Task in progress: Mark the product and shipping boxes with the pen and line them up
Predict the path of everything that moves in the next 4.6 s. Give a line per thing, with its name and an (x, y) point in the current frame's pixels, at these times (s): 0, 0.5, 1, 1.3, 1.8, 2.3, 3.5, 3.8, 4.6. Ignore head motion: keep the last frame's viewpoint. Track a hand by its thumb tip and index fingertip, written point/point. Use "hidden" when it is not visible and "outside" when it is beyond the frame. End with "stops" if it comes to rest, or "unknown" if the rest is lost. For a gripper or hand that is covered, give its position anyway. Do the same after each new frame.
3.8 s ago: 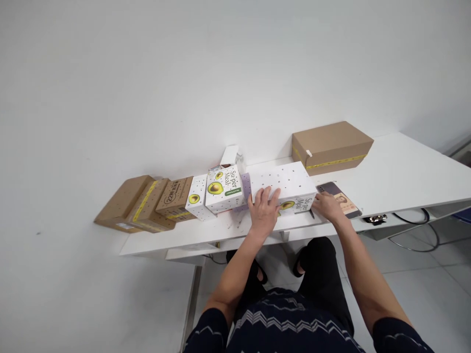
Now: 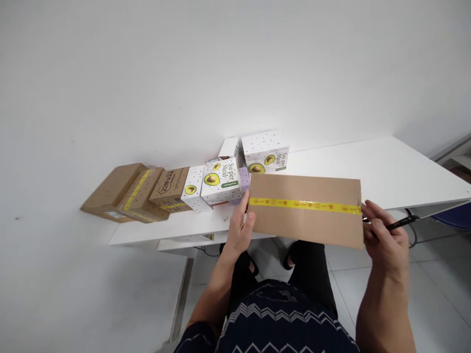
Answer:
brown shipping box with yellow tape: (305, 209) (294, 193) (291, 187) (293, 187) (289, 186) (288, 186) (290, 188) stops
black pen: (394, 225) (357, 191) (374, 177) (381, 174) (327, 175) (320, 176) hidden hidden hidden
smartphone with patterned case: (339, 198) (339, 198) (339, 198) (339, 198) (339, 198) (339, 198) hidden hidden (350, 200)
left hand: (251, 213)/(247, 191) (254, 209)/(244, 190) (261, 205)/(247, 187) (290, 212)/(291, 199) (292, 205)/(296, 196) stops
right hand: (372, 219)/(369, 204) (344, 189)/(340, 180) (367, 166)/(358, 168) (400, 158)/(353, 163) (309, 174)/(307, 180) (303, 175)/(300, 182) (328, 200)/(327, 200) (327, 205)/(325, 208) (330, 196)/(334, 189)

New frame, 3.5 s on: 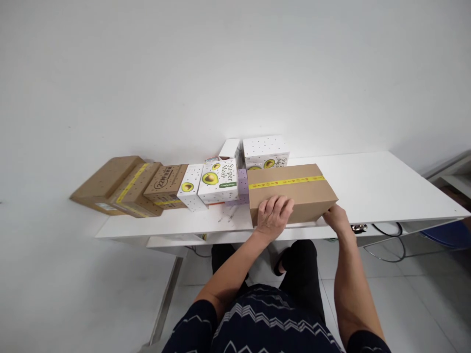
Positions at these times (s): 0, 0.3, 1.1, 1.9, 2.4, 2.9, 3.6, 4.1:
smartphone with patterned case: hidden hidden (345, 209) (318, 210) (300, 205) (299, 205) (357, 205) (342, 201)
left hand: (289, 209)/(293, 201) (289, 209)/(292, 201) (287, 210)/(292, 201) (288, 211)/(292, 201) (280, 215)/(282, 206) (280, 216)/(285, 204) (289, 211)/(293, 201) (288, 211)/(294, 201)
right hand: (325, 208)/(324, 208) (323, 212)/(321, 216) (326, 204)/(331, 197) (334, 201)/(309, 192) (313, 195)/(305, 191) (312, 196)/(309, 196) (379, 201)/(352, 183) (332, 203)/(336, 197)

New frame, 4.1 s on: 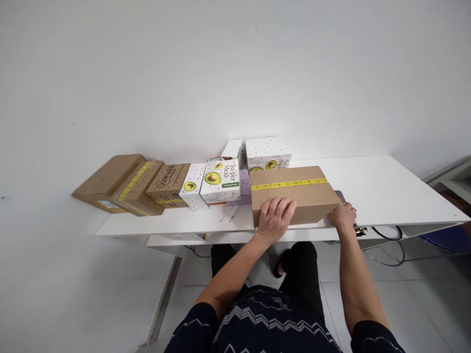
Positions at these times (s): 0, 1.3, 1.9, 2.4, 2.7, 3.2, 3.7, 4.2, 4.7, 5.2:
brown shipping box with yellow tape: (293, 195) (373, 155) (355, 162) stops
large white avocado Super Meal box: (268, 154) (268, 154) (269, 156) (290, 172) (286, 200) (285, 206) (285, 198) (280, 203) (281, 199) (281, 198)
left hand: (291, 212)/(296, 202) (277, 197)/(278, 190) (256, 160)/(245, 154) (267, 181)/(266, 180) (250, 218)/(256, 217) (246, 214)/(253, 209) (256, 214)/(256, 203) (257, 227)/(254, 216) (257, 221)/(244, 202) (260, 213)/(260, 204)
right hand: (333, 205)/(337, 199) (410, 188)/(400, 186) (314, 162)/(311, 160) unknown

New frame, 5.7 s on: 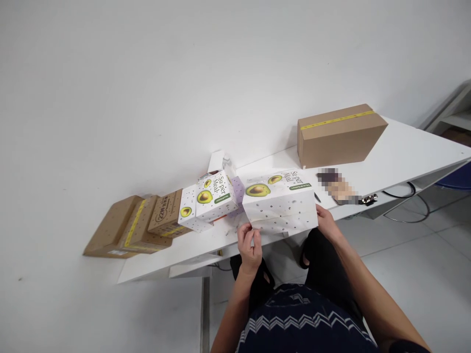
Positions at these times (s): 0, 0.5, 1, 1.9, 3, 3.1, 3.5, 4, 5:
large white avocado Super Meal box: (280, 201) (277, 196) (278, 196) (271, 190) stops
black pen: (316, 196) (316, 196) (309, 190) (312, 176) (296, 175) (296, 175) (337, 171) (307, 187) (308, 191)
smartphone with patterned case: (337, 186) (337, 186) (337, 186) (337, 186) (337, 186) (337, 186) (337, 186) (337, 186) (357, 197)
left hand: (256, 234)/(260, 231) (261, 233)/(262, 226) (269, 233)/(272, 230) (287, 204)/(286, 195) (287, 205)/(287, 194) (287, 204)/(287, 194) (287, 204)/(287, 193) (278, 268)/(275, 269) (277, 288)/(274, 279)
right hand: (307, 211)/(303, 206) (310, 205)/(303, 201) (311, 193)/(313, 194) (294, 178)/(296, 180) (287, 179)/(287, 185) (286, 180)/(287, 185) (319, 169)/(312, 175) (308, 191)/(313, 191) (377, 190)/(347, 183)

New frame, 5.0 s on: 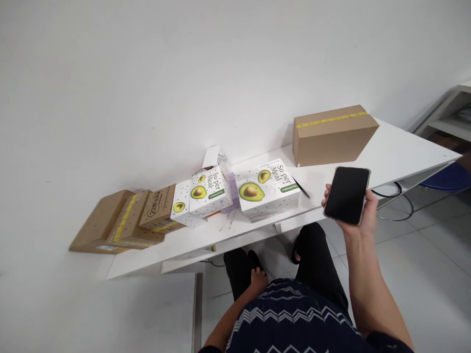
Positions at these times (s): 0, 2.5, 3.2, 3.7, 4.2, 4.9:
large white avocado Super Meal box: (267, 188) (267, 188) (276, 179) (302, 138) (327, 98) (325, 98)
smartphone with patterned case: (347, 195) (330, 188) stops
left hand: (268, 283)/(266, 274) (268, 259)/(266, 265) (265, 222)/(250, 207) (301, 168)/(283, 142) (219, 228)/(215, 220) (199, 220)/(200, 218)
right hand: (365, 189)/(338, 181) (304, 191)/(305, 180) (298, 197)/(298, 187) unknown

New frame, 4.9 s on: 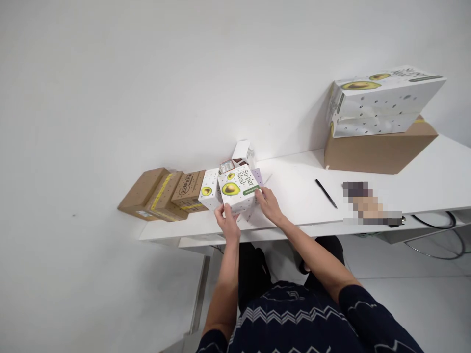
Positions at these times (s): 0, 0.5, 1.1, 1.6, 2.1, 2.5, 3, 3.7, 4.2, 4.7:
small white avocado Super Meal box: (238, 189) (292, 200) (292, 199) (291, 197) (290, 199) (293, 198) (297, 203) (296, 203) (295, 199) (299, 203)
left hand: (224, 206)/(225, 205) (275, 218)/(272, 210) (278, 212)/(273, 200) (298, 223)/(278, 204) (298, 227)/(274, 209) (288, 224)/(287, 208) (300, 230)/(304, 215) (276, 216)/(277, 209) (280, 216)/(279, 207) (284, 217)/(280, 208)
right hand: (256, 190)/(254, 191) (310, 218)/(308, 209) (308, 214)/(304, 208) (300, 222)/(298, 215) (305, 218)/(300, 212) (311, 217)/(303, 212) (317, 219)/(315, 212) (315, 219)/(314, 211) (318, 212)/(315, 204) (328, 197)/(331, 196)

